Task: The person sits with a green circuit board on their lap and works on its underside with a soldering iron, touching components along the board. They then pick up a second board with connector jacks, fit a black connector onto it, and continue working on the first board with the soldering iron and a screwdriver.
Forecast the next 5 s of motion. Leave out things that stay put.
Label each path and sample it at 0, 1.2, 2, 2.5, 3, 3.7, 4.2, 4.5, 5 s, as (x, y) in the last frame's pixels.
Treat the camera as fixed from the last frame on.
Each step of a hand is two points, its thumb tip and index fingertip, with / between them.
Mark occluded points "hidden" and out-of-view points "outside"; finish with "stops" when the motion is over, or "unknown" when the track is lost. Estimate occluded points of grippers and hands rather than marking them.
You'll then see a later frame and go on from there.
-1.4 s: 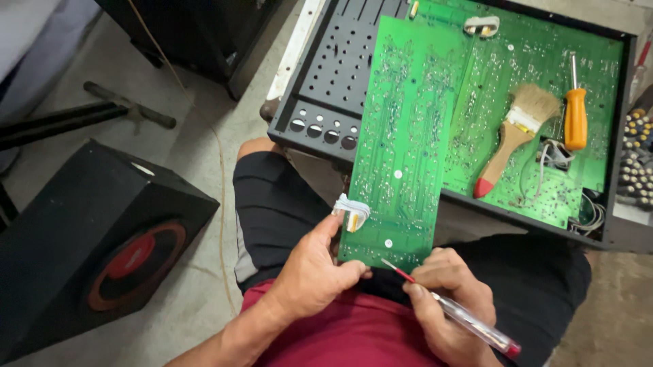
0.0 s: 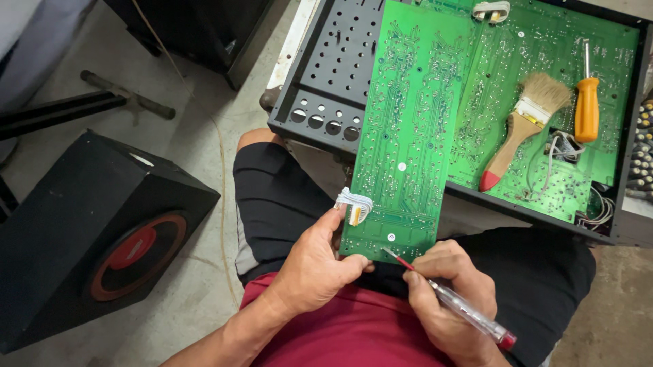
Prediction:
clear and red tester screwdriver: (452, 300) (430, 294) (429, 289) (429, 289) (459, 286) (456, 283) (454, 282) (471, 274) (464, 268)
left hand: (367, 257)/(371, 211) (366, 261)/(370, 211) (365, 260)/(368, 211) (365, 260)/(371, 213) (372, 261)/(367, 207) (370, 247)/(372, 211) (363, 236)/(371, 218) (354, 224)/(371, 220) (360, 228)/(369, 212)
right hand: (407, 269)/(420, 269) (385, 270)/(395, 268) (387, 269)/(396, 264) (386, 270)/(396, 267) (420, 269)/(425, 267) (417, 270)/(422, 265) (416, 268)/(421, 266) (434, 256)/(437, 254) (429, 252)/(433, 249)

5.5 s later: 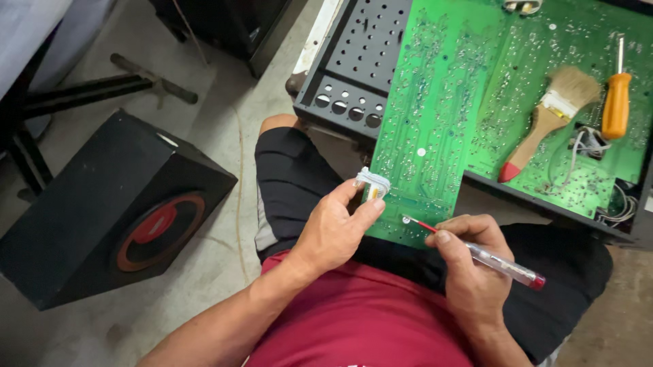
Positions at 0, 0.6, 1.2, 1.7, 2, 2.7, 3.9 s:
long narrow green circuit board: (428, 120) (428, 122) (428, 120) (433, 121) (435, 127) (422, 55) (373, 25)
clear and red tester screwdriver: (477, 253) (473, 252) (475, 250) (487, 252) (480, 239) (473, 163) (413, 120)
left hand: (380, 203)/(380, 187) (379, 202)/(378, 190) (370, 188)/(380, 191) (387, 209)/(383, 191) (387, 209)/(387, 191) (379, 126)/(385, 110) (331, 80)/(338, 71)
right hand: (443, 235)/(448, 233) (439, 235)/(445, 231) (442, 228)/(454, 221) (458, 230)/(465, 217) (453, 221)/(461, 202) (445, 142)/(452, 123) (388, 105)/(391, 94)

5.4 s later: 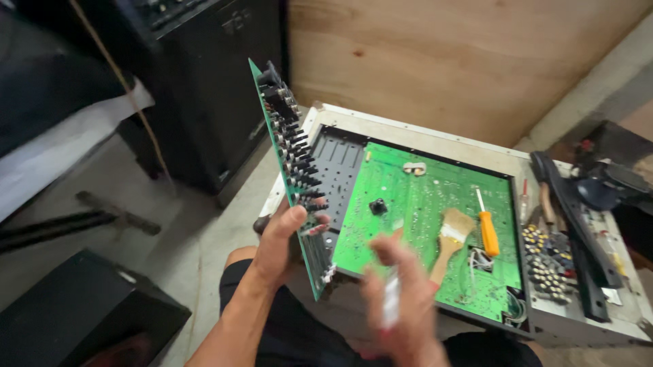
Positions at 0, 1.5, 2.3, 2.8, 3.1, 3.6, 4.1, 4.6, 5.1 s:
long narrow green circuit board: (293, 173) (352, 257) (343, 290) (350, 283) (352, 280) (352, 284) (351, 291) (348, 293) (366, 302)
clear and red tester screwdriver: (391, 288) hidden hidden (397, 231) stops
black connector jack: (379, 207) hidden hidden (418, 241) (418, 240) (411, 244) (383, 264) (360, 267) (383, 280)
left hand: (297, 206)/(318, 188) (298, 333)/(369, 293) (339, 271)/(340, 245) (347, 268)/(351, 249) (350, 266)/(355, 247) (350, 270)/(355, 250) (351, 281)/(355, 260) (350, 287)/(355, 262) (360, 312)/(369, 291)
right hand: (371, 272)/(379, 243) (404, 196)/(395, 193) (394, 220)/(383, 211) (427, 253)/(432, 230) (428, 256)/(426, 230) (425, 260)/(421, 233) (384, 288)/(404, 260) (366, 289)/(366, 255) (393, 314)/(380, 293)

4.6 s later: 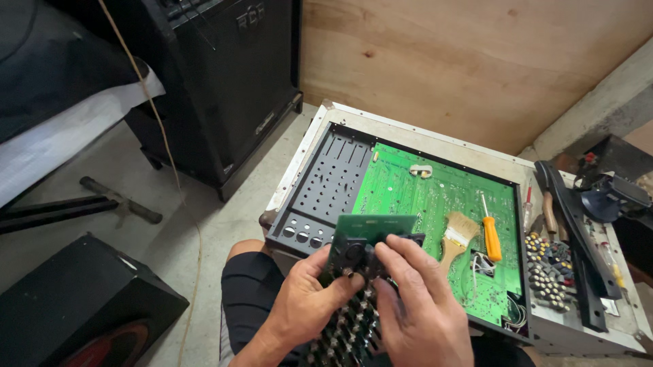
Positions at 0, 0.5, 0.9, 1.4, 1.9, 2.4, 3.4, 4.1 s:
long narrow green circuit board: (357, 287) (377, 296) (387, 307) (394, 308) (395, 311) (404, 314) (383, 310) (387, 315)
black connector jack: (375, 261) (398, 274) (404, 284) (412, 297) (418, 309) (431, 315) (406, 300) (422, 310)
left hand: (360, 281)/(364, 258) (371, 306)/(380, 286) (379, 315)/(390, 291) (378, 329)/(392, 296) (386, 336)/(399, 299) (389, 341)/(405, 302) (378, 328)/(388, 295) (376, 332)/(387, 299)
right hand: (377, 283)/(381, 250) (403, 309)/(394, 287) (416, 312)/(412, 292) (417, 318)/(423, 308) (436, 332)/(439, 306) (455, 328)/(462, 300) (413, 315)/(427, 289) (431, 327)/(449, 316)

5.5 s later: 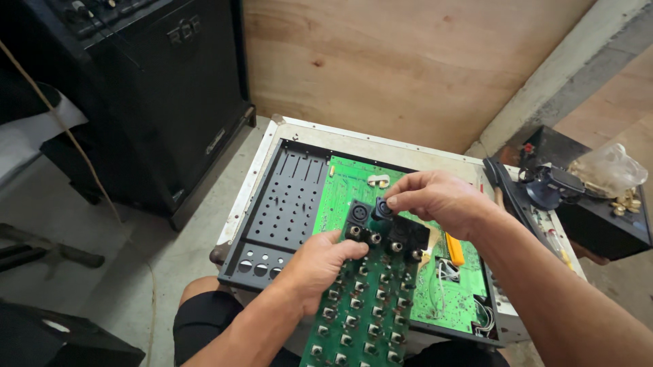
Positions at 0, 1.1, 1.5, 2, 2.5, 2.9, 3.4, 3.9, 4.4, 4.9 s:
long narrow green circuit board: (369, 291) (365, 291) (367, 281) (360, 296) (363, 298) (363, 300) (364, 300) (361, 300) (361, 301) (358, 291)
black connector jack: (384, 209) (394, 203) (414, 195) (393, 221) (392, 206) (377, 222) (379, 219) (374, 222) (375, 223) (386, 218)
right hand: (393, 203)/(389, 202) (403, 192)/(400, 196) (425, 189)/(415, 188) (403, 231)/(391, 210) (391, 216)/(383, 192) (383, 217)/(381, 214) (381, 208)/(379, 214) (378, 214)/(374, 214) (378, 218)/(375, 215) (389, 212)/(389, 208)

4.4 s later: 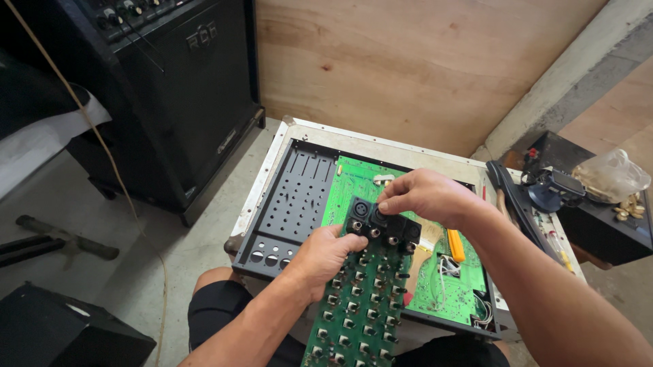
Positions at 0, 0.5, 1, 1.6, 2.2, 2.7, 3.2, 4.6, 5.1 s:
long narrow green circuit board: (365, 285) (364, 274) (355, 311) (341, 313) (345, 208) (396, 228) (369, 230) (356, 235) (356, 232)
black connector jack: (380, 215) (390, 209) (373, 269) (341, 258) (290, 220) hidden hidden hidden hidden
left hand: (364, 240)/(371, 239) (371, 235)/(374, 233) (357, 295)/(367, 267) (342, 263)/(343, 240) (331, 244)/(271, 158) (419, 289)/(440, 277) (378, 282)/(395, 276) (364, 275)/(368, 271) (361, 273)/(365, 268)
right hand: (383, 210)/(380, 209) (393, 203)/(393, 200) (376, 265)/(375, 241) (444, 223)/(439, 214) (471, 224)/(468, 223) (487, 270)/(444, 265) (414, 277)/(402, 273) (407, 289)/(395, 296) (448, 231)/(458, 231)

